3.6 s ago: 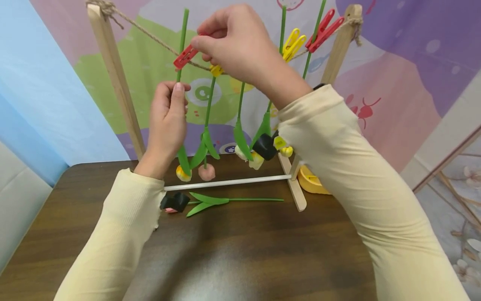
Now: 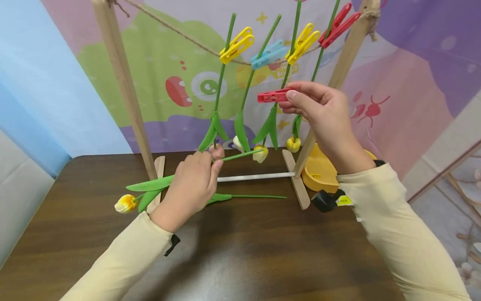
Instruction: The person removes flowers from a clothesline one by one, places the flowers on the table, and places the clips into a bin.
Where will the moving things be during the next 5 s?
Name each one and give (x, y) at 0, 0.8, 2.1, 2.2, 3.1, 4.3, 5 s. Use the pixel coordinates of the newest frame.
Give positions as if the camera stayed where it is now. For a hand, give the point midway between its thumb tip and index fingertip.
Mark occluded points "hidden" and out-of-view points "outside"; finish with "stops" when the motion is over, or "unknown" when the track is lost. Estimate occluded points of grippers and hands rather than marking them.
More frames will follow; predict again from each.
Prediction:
yellow and white tulip: hidden (182, 184) (189, 193) (191, 193) (210, 197) stops
red clothespin: hidden (300, 122) (334, 147) (333, 151) (323, 159) (313, 168) (313, 168)

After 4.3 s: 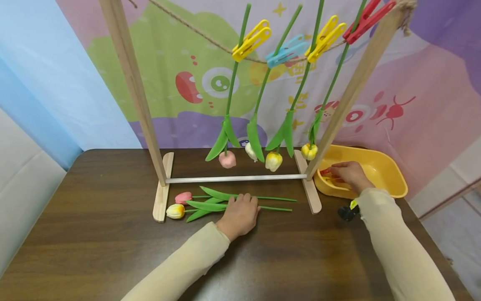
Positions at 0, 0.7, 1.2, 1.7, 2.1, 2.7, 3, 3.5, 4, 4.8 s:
left hand: (254, 204) (251, 203) (249, 201) (246, 201) (244, 200) (236, 199) (230, 201) (217, 191) (211, 177) (209, 154)
right hand: (323, 167) (322, 172) (322, 172) (323, 171) (326, 168) (317, 168) (305, 175) (289, 178) (278, 169) (271, 146)

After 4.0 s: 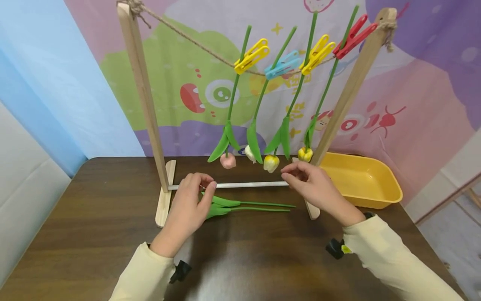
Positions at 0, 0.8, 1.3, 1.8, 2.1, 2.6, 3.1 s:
left hand: (213, 182) (212, 159) (213, 142) (212, 128) (215, 120) (225, 105) (234, 94)
right hand: (278, 174) (270, 152) (264, 140) (256, 117) (256, 97) (262, 61) (259, 51)

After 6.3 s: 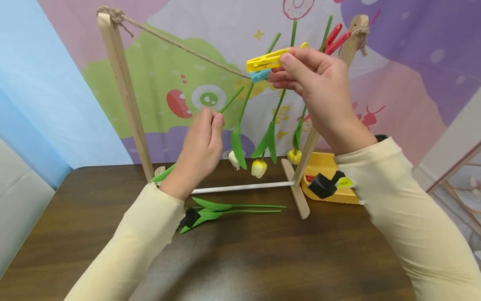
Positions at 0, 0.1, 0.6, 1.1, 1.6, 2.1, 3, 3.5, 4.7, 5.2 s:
pale pink tulip: hidden (192, 148) (191, 171) (193, 185) (195, 192) (194, 199) (202, 215) (203, 219) (206, 223) (208, 224)
yellow clothespin: hidden (271, 67) (290, 97) (305, 120) (328, 138) (335, 145) (335, 156) (333, 159) (326, 164) (325, 164)

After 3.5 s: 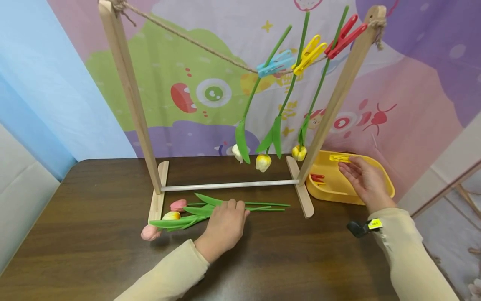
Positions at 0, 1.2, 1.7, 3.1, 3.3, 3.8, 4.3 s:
pale pink tulip: (205, 216) (208, 218) (210, 219) (216, 216) (216, 216) (216, 222) (216, 230)
yellow clothespin: (340, 158) (333, 163) (332, 163) (321, 167) (320, 167) (317, 172) (317, 171)
left hand: (242, 210) (244, 212) (246, 214) (249, 217) (249, 217) (243, 221) (244, 221)
right hand: (343, 155) (336, 159) (334, 159) (322, 161) (320, 163) (313, 168) (313, 170)

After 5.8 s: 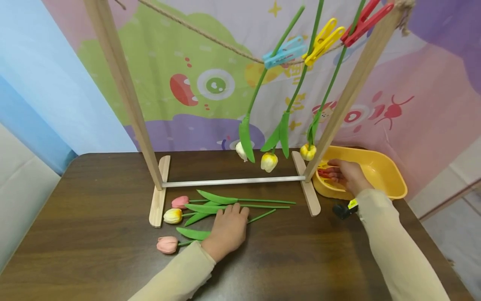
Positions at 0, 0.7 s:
left hand: (243, 217) (231, 202)
right hand: (321, 161) (311, 166)

